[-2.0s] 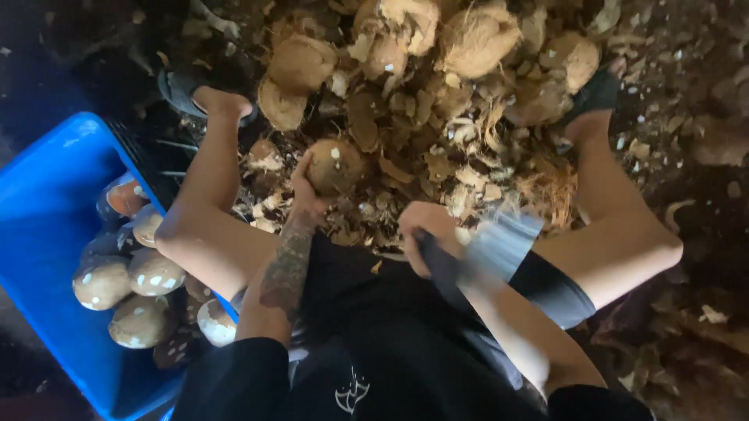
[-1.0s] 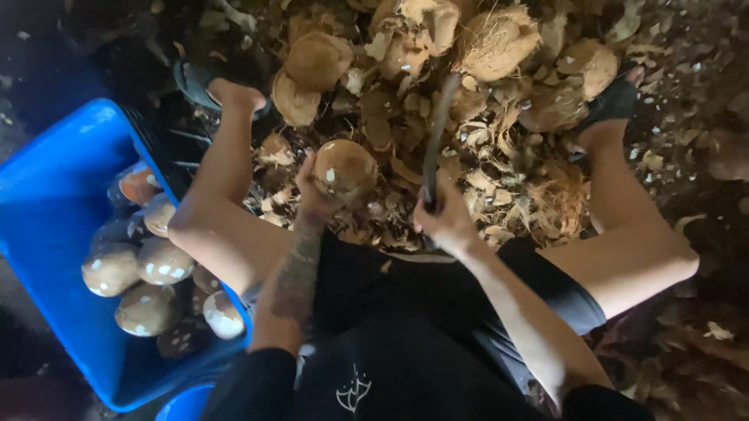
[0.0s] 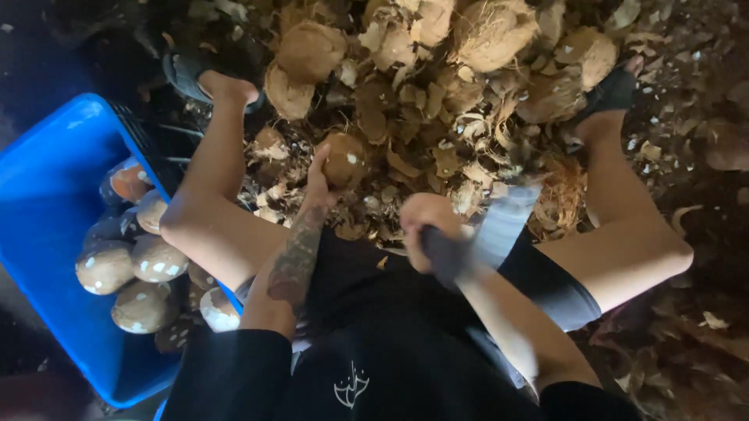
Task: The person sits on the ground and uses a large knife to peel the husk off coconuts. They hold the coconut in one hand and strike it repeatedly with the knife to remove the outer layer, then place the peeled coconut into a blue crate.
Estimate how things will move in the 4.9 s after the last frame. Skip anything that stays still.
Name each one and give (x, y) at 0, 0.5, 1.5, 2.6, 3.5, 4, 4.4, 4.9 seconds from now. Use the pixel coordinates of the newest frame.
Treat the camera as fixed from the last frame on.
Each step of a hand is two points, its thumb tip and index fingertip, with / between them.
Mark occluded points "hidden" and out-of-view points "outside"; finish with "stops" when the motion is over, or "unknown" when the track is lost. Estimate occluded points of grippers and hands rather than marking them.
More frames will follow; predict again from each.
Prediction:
partly shelled brown coconut: (344, 160) (342, 154) (347, 153) (346, 167) (335, 156) (329, 142) (331, 149) (351, 161)
large knife: (491, 234) (457, 222) (378, 186) (401, 199) (369, 191) (363, 185) (387, 195) (384, 188)
left hand: (330, 136)/(336, 144) (315, 140)/(338, 136) (321, 141)/(345, 136) (314, 145)/(338, 142) (299, 143)/(327, 131) (297, 131)/(326, 120) (276, 132)/(314, 117) (332, 138)/(347, 140)
right hand: (405, 227)/(405, 226) (393, 218)/(396, 223) (385, 239)/(391, 216) (406, 236)/(401, 244) (386, 243)/(381, 237) (376, 243)/(370, 227) (394, 241)/(401, 240) (403, 236)/(403, 224)

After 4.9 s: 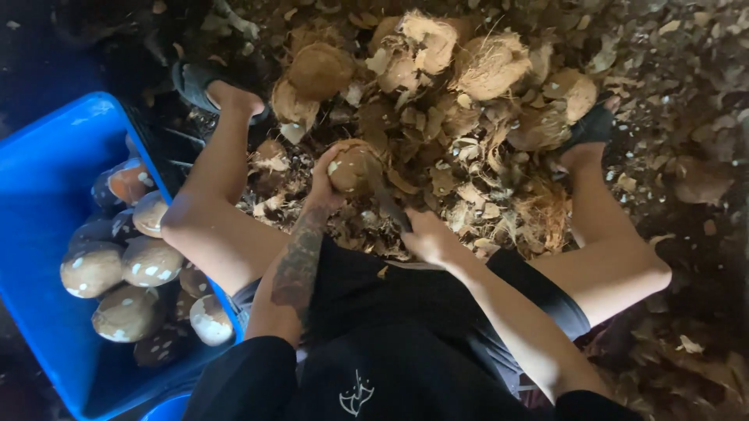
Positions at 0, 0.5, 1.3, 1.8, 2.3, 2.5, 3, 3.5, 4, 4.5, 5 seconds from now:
partly shelled brown coconut: (353, 170) (357, 158) (352, 166) (350, 155) (347, 163) (345, 153) (358, 173) (356, 170) (363, 174) (359, 171) (348, 169)
large knife: (385, 196) (375, 206) (388, 199) (396, 186) (527, 254) (479, 246) (398, 178) (389, 191) stops
left hand: (337, 146)/(350, 149) (330, 103)/(370, 146) (331, 146)/(354, 147) (323, 139)/(343, 137) (324, 143)/(343, 141) (326, 140)/(342, 135) (346, 145)/(355, 148) (343, 147)/(355, 151) (353, 150)/(368, 156) (344, 143)/(359, 149) (329, 146)/(351, 141)
right hand: (402, 243)/(402, 233) (384, 258)/(390, 256) (397, 250)/(392, 243) (395, 250)/(397, 255) (426, 257)/(435, 270) (419, 270)/(424, 278) (408, 227)/(408, 225) (403, 239)/(399, 231) (397, 244)/(399, 222) (402, 232)/(404, 233) (399, 223)/(399, 226)

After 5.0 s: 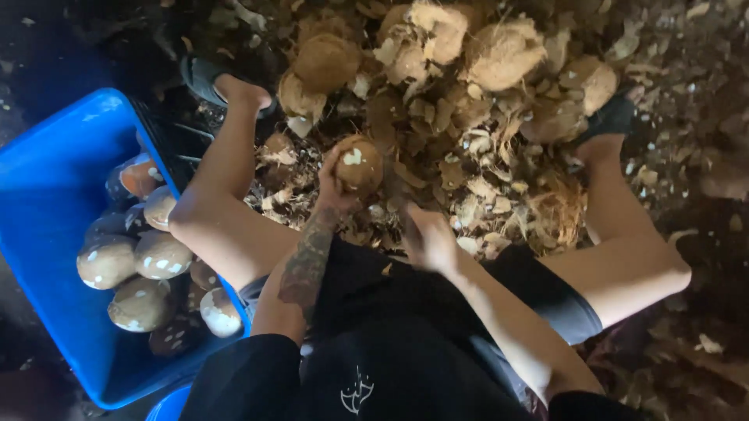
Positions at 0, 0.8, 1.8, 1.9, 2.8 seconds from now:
large knife: (398, 193) (399, 185) (407, 190) (520, 275) (410, 189)
left hand: (337, 143)/(360, 138) (374, 207)/(340, 150) (346, 131)/(367, 139) (344, 141)/(360, 141) (334, 137)/(360, 139)
right hand: (406, 222)/(406, 225) (405, 232)/(405, 218) (402, 263)/(405, 294) (421, 283)/(419, 289) (416, 231)/(415, 228)

